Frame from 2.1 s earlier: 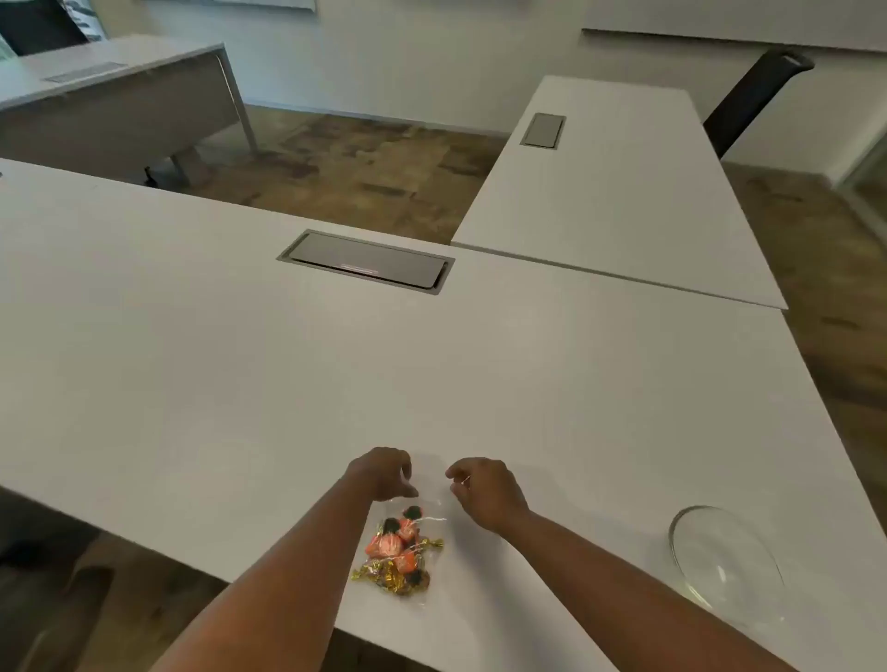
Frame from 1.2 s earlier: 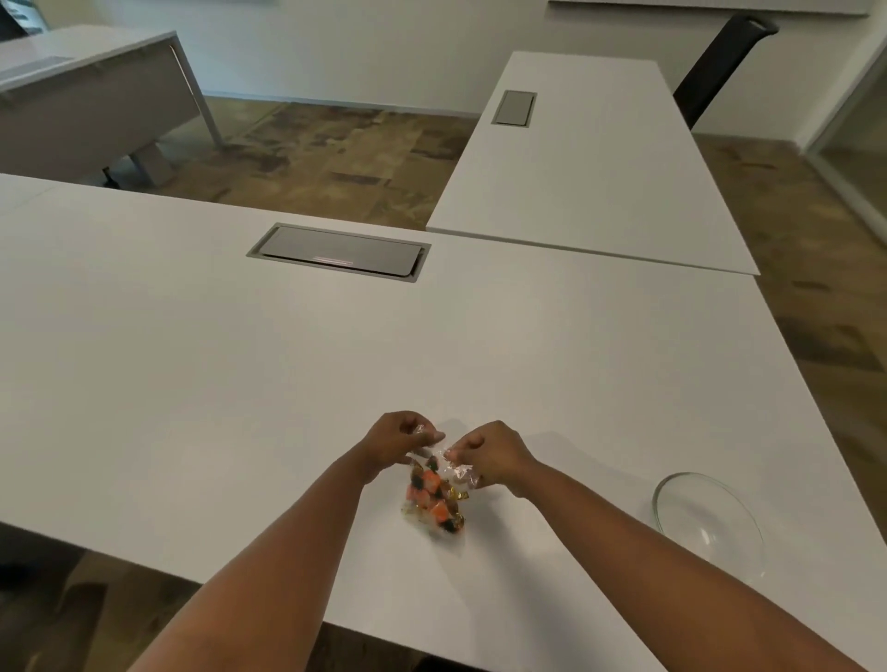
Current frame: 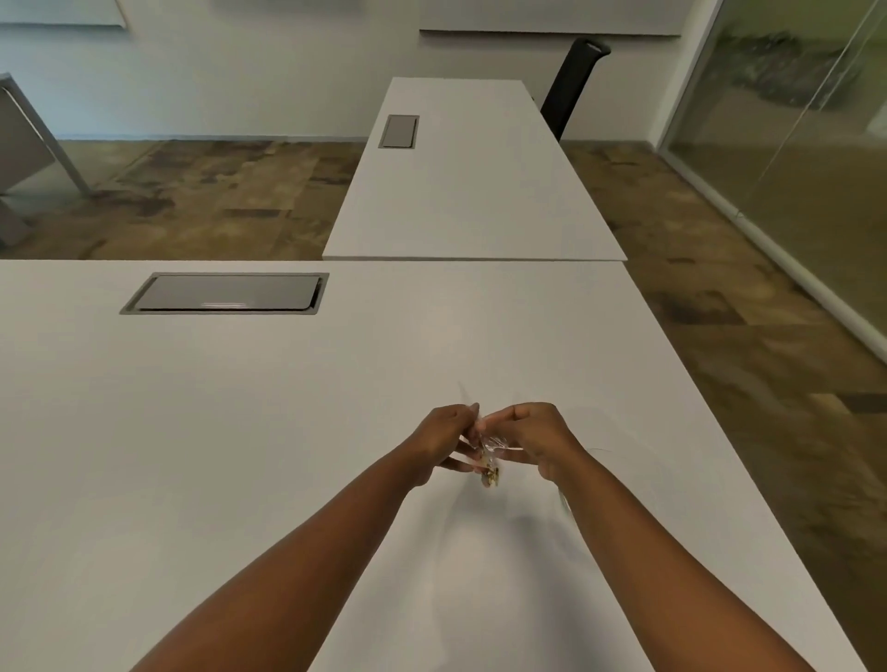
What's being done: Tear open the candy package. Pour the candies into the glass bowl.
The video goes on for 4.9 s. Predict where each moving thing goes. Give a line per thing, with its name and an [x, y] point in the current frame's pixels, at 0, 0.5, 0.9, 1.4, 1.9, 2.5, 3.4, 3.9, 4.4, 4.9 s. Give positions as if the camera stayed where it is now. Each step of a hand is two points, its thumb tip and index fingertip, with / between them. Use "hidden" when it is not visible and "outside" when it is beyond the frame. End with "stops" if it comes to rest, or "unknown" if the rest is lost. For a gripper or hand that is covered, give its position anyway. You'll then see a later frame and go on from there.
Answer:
clear plastic candy bag: [488, 450] [491, 446] [497, 439] [497, 428] [501, 416] [498, 418] [542, 400] [568, 425] [568, 445] [559, 461]
bunch of orange and gold wrapped candies: [489, 468] [493, 460] [499, 449] [496, 439] [495, 427] [494, 428] [539, 412] [581, 432] [584, 445] [572, 463]
clear glass bowl: [607, 496] [607, 496] [607, 496] [607, 496] [607, 496] [578, 497] [543, 488] stops
left hand: [477, 400]/[483, 431] [483, 411]/[491, 431] [486, 411]/[493, 429] [472, 400]/[471, 416] [482, 390]/[483, 402] [477, 391]/[480, 402] [514, 365]/[539, 380] [528, 409]/[518, 407] [526, 441]/[533, 430] [510, 473]/[522, 452]
right hand: [476, 429]/[483, 426] [490, 428]/[492, 426] [513, 413]/[507, 418] [529, 403]/[526, 409] [561, 430]/[567, 423] [597, 468]/[595, 474] [569, 394]/[548, 404] [592, 427]/[565, 415] [577, 441]/[575, 421] [561, 454]/[558, 436]

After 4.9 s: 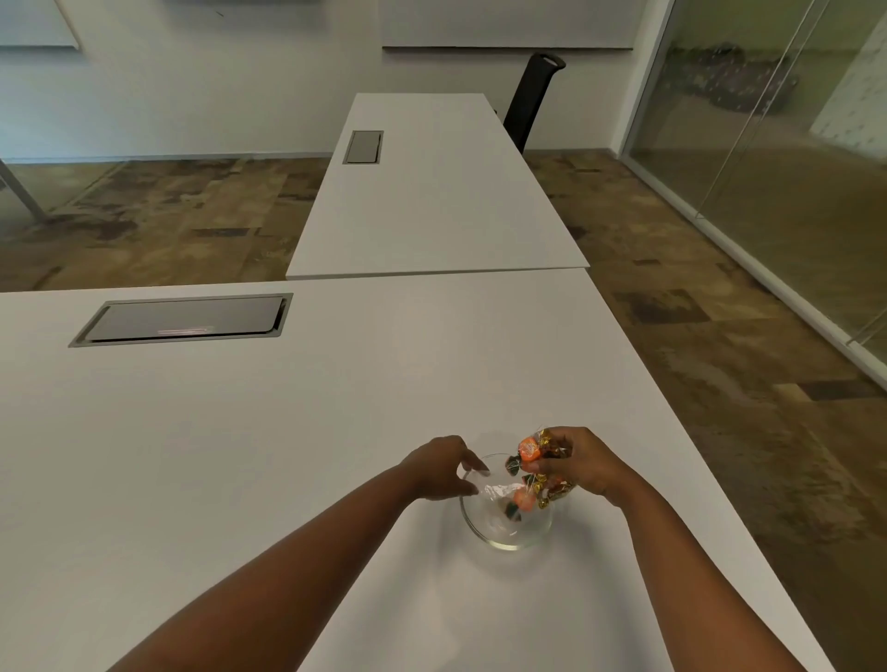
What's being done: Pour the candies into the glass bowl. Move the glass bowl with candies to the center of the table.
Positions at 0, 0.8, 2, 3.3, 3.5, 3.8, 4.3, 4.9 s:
clear plastic candy bag: [523, 474] [514, 482] [508, 460] [489, 417] [481, 425] [432, 440] [416, 507] [418, 529]
bunch of orange and gold wrapped candies: [535, 475] [512, 498] [502, 512] stops
left hand: [475, 490]/[488, 467] [471, 496]/[475, 493] [486, 482]/[494, 472] [478, 462]/[484, 460] [462, 434]/[469, 435] [404, 437]/[407, 442] [384, 502]/[385, 505] [390, 518]/[378, 521]
right hand: [524, 467]/[520, 450] [525, 470]/[517, 454] [506, 433]/[497, 423] [518, 432]/[520, 420] [508, 442]/[512, 438] [499, 432]/[504, 432] [531, 487]/[523, 481] [533, 488]/[518, 481]

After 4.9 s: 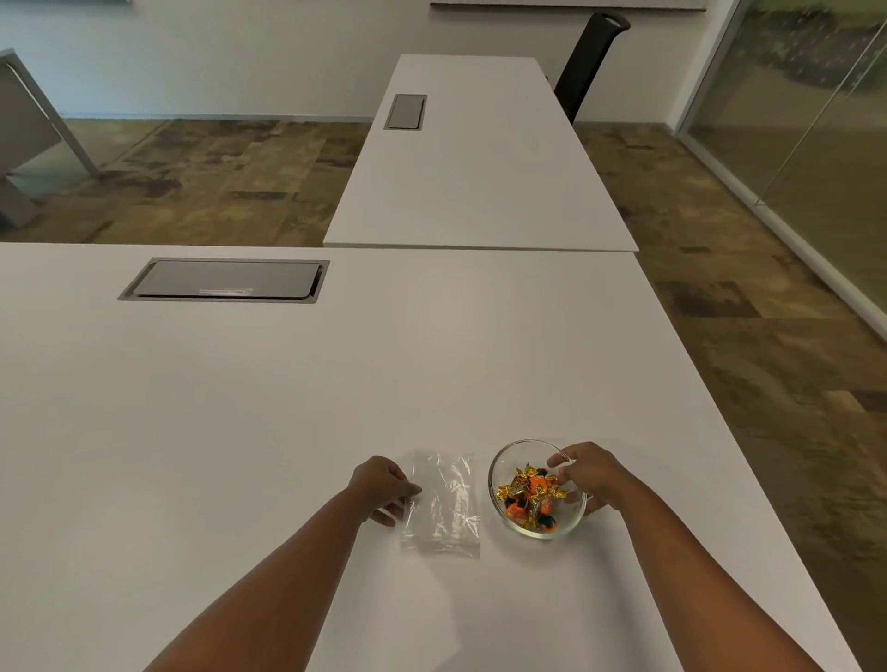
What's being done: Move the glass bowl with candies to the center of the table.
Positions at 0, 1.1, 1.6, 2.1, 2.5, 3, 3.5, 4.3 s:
bunch of orange and gold wrapped candies: [531, 499] [530, 486] [503, 429] [494, 378] [489, 345] [477, 322] [474, 329] [475, 330]
clear glass bowl: [538, 489] [537, 476] [508, 419] [497, 370] [492, 337] [479, 315] [477, 322] [476, 324]
left hand: [417, 493]/[406, 495] [472, 428]/[487, 433] [464, 396]/[486, 413] [455, 354]/[474, 368] [456, 327]/[471, 340] [445, 305]/[458, 316] [445, 312]/[453, 318] [439, 308]/[420, 311]
right hand: [565, 478]/[549, 469] [566, 456]/[550, 460] [535, 392]/[527, 406] [530, 348]/[518, 350] [526, 324]/[514, 325] [509, 312]/[502, 306] [505, 324]/[500, 312] [514, 312]/[518, 312]

